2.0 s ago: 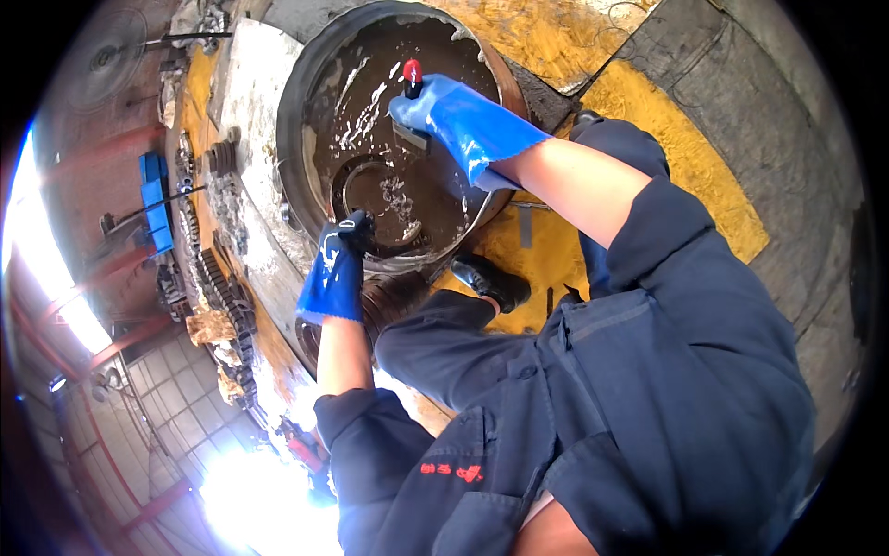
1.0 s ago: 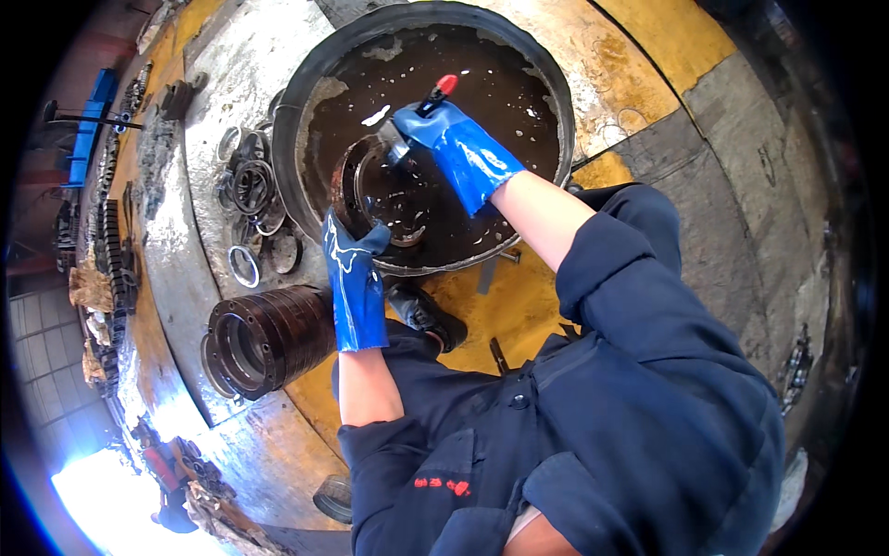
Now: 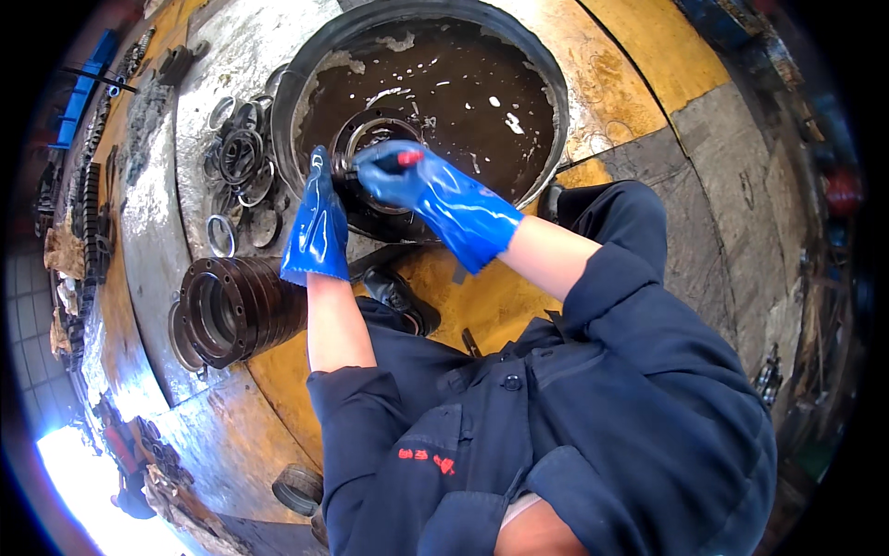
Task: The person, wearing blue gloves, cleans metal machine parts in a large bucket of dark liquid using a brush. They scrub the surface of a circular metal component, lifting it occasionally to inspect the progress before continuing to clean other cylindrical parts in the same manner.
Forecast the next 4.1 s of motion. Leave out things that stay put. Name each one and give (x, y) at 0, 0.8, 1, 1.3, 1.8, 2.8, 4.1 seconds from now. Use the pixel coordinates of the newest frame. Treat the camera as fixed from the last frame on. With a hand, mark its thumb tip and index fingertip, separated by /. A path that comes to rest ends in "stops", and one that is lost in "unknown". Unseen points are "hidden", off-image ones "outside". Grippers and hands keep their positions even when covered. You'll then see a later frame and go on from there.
paintbrush with red-tipped black handle: (375, 164) (394, 147) (395, 179) (409, 151) (413, 157) (405, 144) (435, 110)
right hand: (372, 168)/(372, 173) (385, 148)/(373, 158) (396, 195)/(407, 189) (400, 158)/(392, 146) (396, 152)/(400, 142) (403, 127)/(401, 128) (431, 100)/(437, 116)

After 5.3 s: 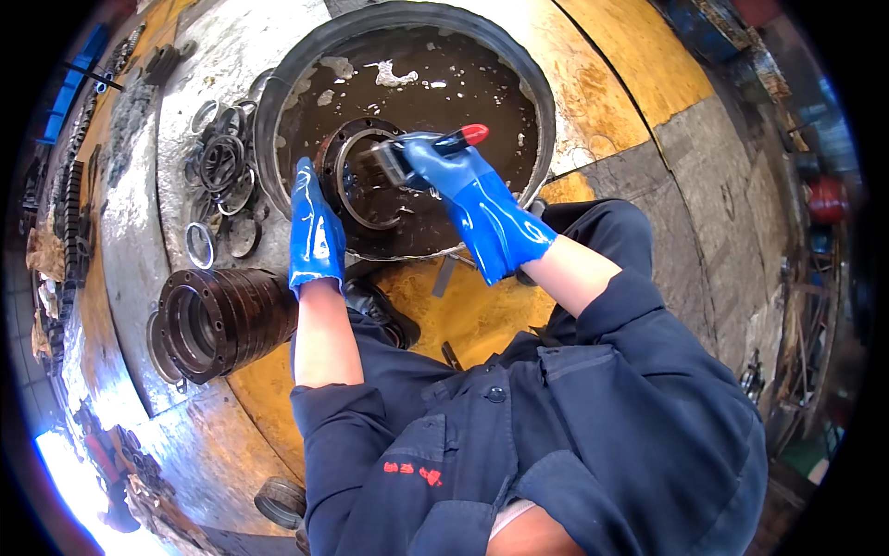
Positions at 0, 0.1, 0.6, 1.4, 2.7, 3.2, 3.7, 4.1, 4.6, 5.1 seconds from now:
paintbrush with red-tipped black handle: (421, 150) (372, 163) (439, 137) (414, 193) (382, 106) (453, 118) (415, 125) (451, 104) (450, 122) (418, 116)
dark metal flange ring with bolt holes: (372, 178) (365, 178) (367, 179) (367, 178) (370, 178) (387, 170) (398, 187) (395, 176) (389, 174) (353, 198)
left hand: (307, 163)/(323, 155) (304, 163)/(322, 156) (304, 187)/(319, 177) (296, 180)/(319, 164) (333, 160)/(333, 148) (387, 170)/(375, 144) (408, 197)/(395, 158) (403, 199)/(387, 172) (389, 203)/(374, 182) (361, 207)/(364, 185)
right hand: (404, 145)/(401, 167) (365, 163)/(369, 179) (431, 129)/(435, 145) (402, 199)/(401, 203) (370, 109)/(376, 122) (448, 107)/(452, 120) (391, 133)/(402, 144) (445, 91)/(449, 103) (445, 126)/(447, 127) (410, 108)/(419, 132)

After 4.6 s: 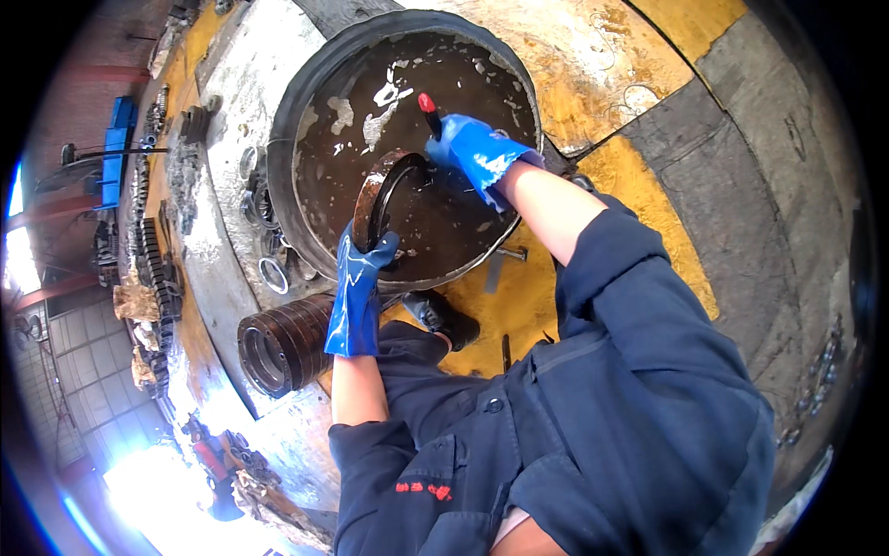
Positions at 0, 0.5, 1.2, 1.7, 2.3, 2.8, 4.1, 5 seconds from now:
paintbrush with red-tipped black handle: (436, 136) (374, 166) (386, 142) (424, 130) (362, 142) (405, 107) (354, 196) (421, 140)
dark metal flange ring with bolt holes: (390, 207) (373, 230) (377, 217) (389, 216) (359, 224) (378, 215) (381, 235) (390, 217)
left hand: (393, 237)/(381, 216) (383, 236)/(381, 215) (395, 235)/(383, 221) (401, 165)/(387, 164) (373, 237)/(364, 212) (380, 235)/(366, 205) (355, 256)/(361, 228) (373, 238)/(355, 206)
right hand: (430, 144)/(438, 139) (360, 164)/(382, 178) (373, 144)/(384, 151) (419, 136)/(427, 134) (350, 148)/(368, 158) (394, 110)/(403, 126) (341, 203)/(341, 202) (407, 139)/(411, 148)

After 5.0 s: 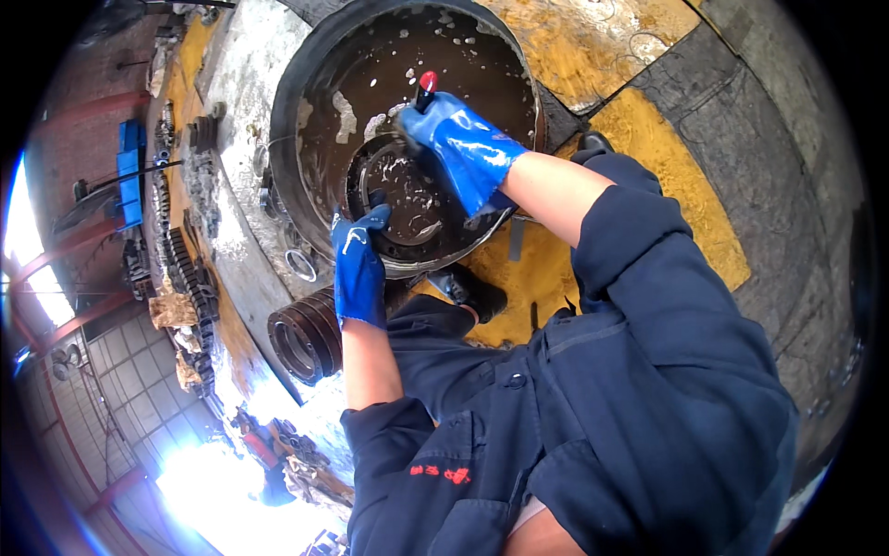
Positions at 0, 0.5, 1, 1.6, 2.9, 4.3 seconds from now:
paintbrush with red-tipped black handle: (418, 114) (412, 148) (377, 127) (440, 104) (356, 160) (398, 102)
left hand: (381, 220)/(361, 189) (375, 216)/(364, 191) (391, 216)/(374, 182) (377, 153)/(374, 154) (390, 222)/(375, 191) (387, 231)/(371, 188)
right hand: (402, 116)/(410, 124) (400, 147)/(409, 159) (364, 135)/(376, 141) (430, 113)/(429, 121) (340, 157)/(357, 161) (372, 103)/(398, 120)

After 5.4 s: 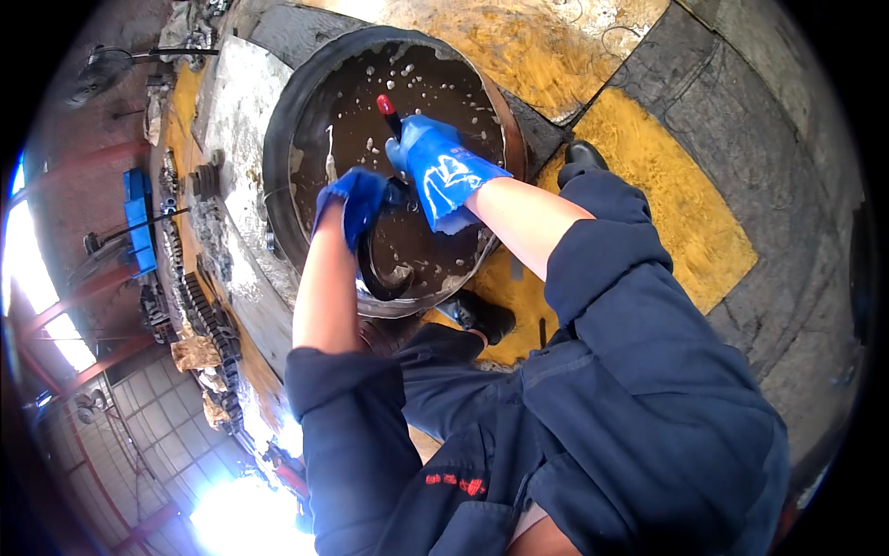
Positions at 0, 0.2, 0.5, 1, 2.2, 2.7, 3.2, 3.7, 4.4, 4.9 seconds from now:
paintbrush with red-tipped black handle: (400, 139) (387, 119) (332, 214) (336, 186) (342, 251) (342, 248) (419, 166) (400, 207) (369, 193) (414, 144)
left hand: (389, 200)/(382, 199) (383, 230)/(378, 211) (375, 270)/(365, 243) (376, 274)/(360, 243) (366, 257)/(354, 238) (361, 267)/(352, 243) (370, 259)/(354, 237) (371, 256)/(355, 232) (362, 259)/(350, 233) (374, 239)/(365, 227)
right hand: (390, 142)/(407, 142) (367, 115)/(386, 121) (319, 230)/(339, 223) (324, 194)/(352, 196) (330, 268)/(330, 261) (330, 258)/(331, 249) (406, 169)/(418, 165) (404, 220)/(399, 204) (354, 199)/(361, 199) (396, 139)/(411, 144)

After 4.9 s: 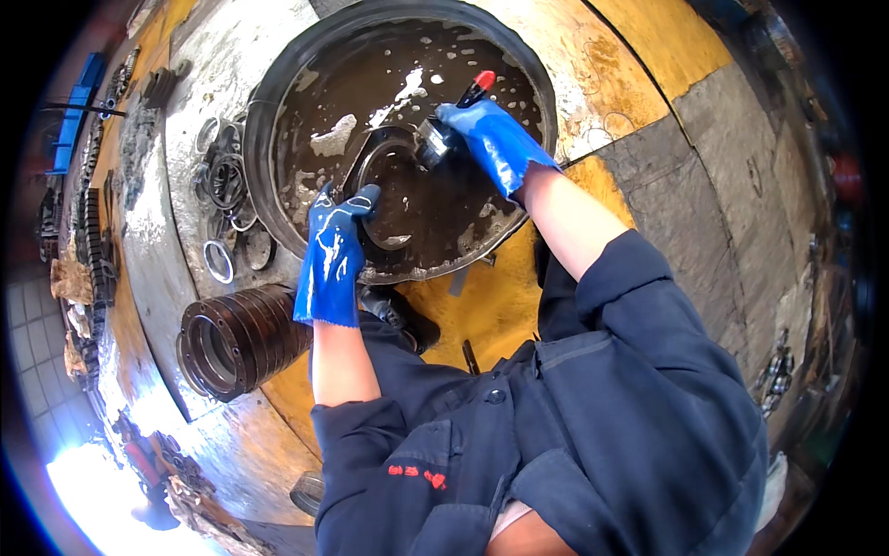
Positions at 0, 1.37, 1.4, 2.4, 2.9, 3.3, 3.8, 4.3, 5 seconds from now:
paintbrush with red-tipped black handle: (449, 120) (426, 82) (424, 88) (346, 172) (408, 120) (366, 204) (435, 226) (425, 219) (354, 178)
dark metal flange ring with bolt holes: (385, 189) (367, 179) (369, 178) (352, 213) (364, 201) (361, 208) (364, 202) (369, 203) (367, 211)
left hand: (377, 189)/(363, 176) (351, 230)/(358, 228) (352, 229)/(359, 229) (273, 206)/(316, 186) (285, 191)/(325, 182) (280, 197)/(317, 184) (289, 191)/(325, 183) (297, 184)/(333, 177) (315, 182)/(335, 175)
right hand: (439, 106)/(442, 119) (421, 89)/(424, 103) (419, 95)/(424, 107) (336, 170)/(339, 179) (386, 117)/(396, 134) (354, 220)/(341, 214) (448, 226)/(436, 218) (412, 218)/(421, 229) (344, 173)/(341, 173)

